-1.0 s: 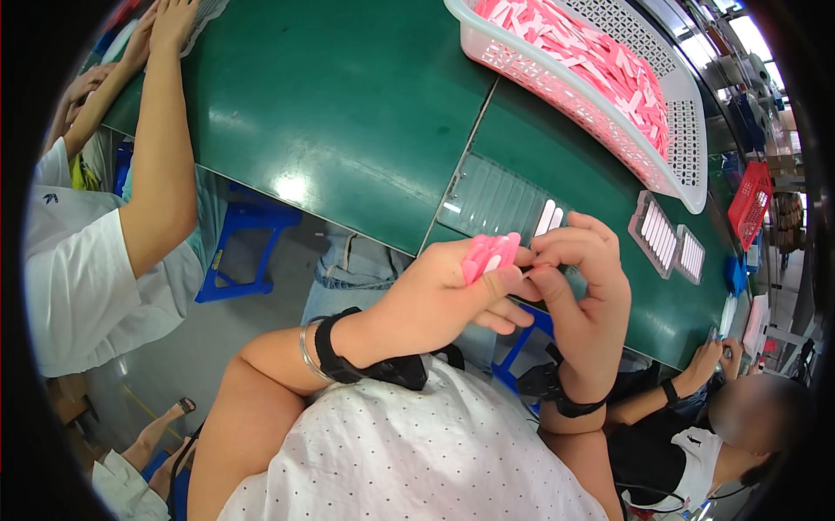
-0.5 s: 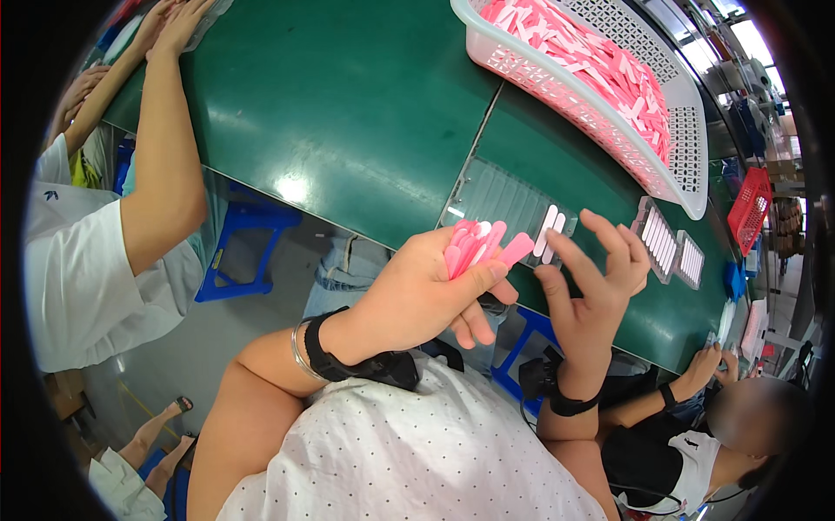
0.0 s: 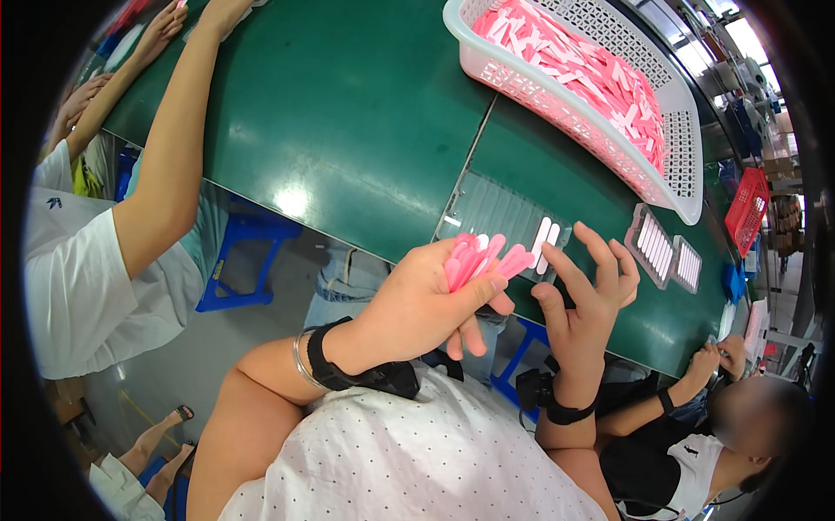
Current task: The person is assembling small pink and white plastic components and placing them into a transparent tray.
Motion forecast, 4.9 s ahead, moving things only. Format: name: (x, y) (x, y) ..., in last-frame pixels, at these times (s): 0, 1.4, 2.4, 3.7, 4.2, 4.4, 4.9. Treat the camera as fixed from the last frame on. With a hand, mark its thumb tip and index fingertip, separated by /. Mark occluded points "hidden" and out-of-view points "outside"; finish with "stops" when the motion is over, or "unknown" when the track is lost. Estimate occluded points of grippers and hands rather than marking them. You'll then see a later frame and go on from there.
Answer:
bunch of pink and white plastic sticks: (472, 260) (452, 252) (447, 261) (430, 251) (452, 258) (437, 252) (431, 240)
pink and white plastic stick: (515, 264) (520, 229) stops
pink and white plastic stick: hidden (525, 240) (507, 227) (486, 217) stops
pink and white plastic stick: hidden hidden hidden (463, 248) (481, 266) (496, 252) (470, 240)
left hand: (502, 275)/(502, 269) (481, 254)/(500, 266) (474, 266)/(494, 279) (461, 261)/(459, 256) (469, 274)/(480, 276) (463, 255)/(492, 255) (463, 254)/(477, 256)
right hand: (536, 282)/(551, 252) (541, 235)/(553, 228) (518, 221)/(534, 205) (504, 265)/(513, 239) (495, 268)/(505, 244) (515, 261)/(538, 246) (509, 250)/(512, 211)

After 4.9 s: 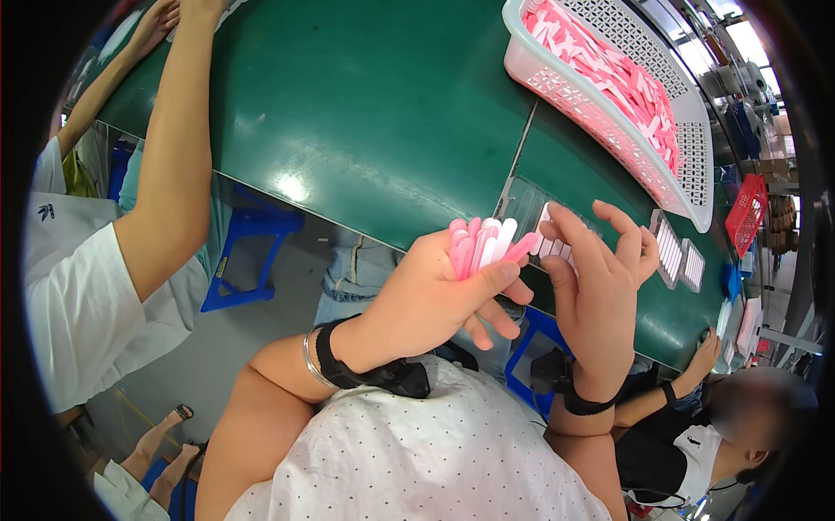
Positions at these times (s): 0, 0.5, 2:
bunch of pink and white plastic sticks: (478, 246) (475, 243) (475, 265)
pink and white plastic stick: (521, 247) hidden (530, 221)
left hand: (514, 262)/(520, 261) (501, 250)/(521, 252) (505, 278)/(511, 282)
right hand: (548, 255)/(556, 219) (558, 253)/(571, 242) (524, 279)/(518, 242)

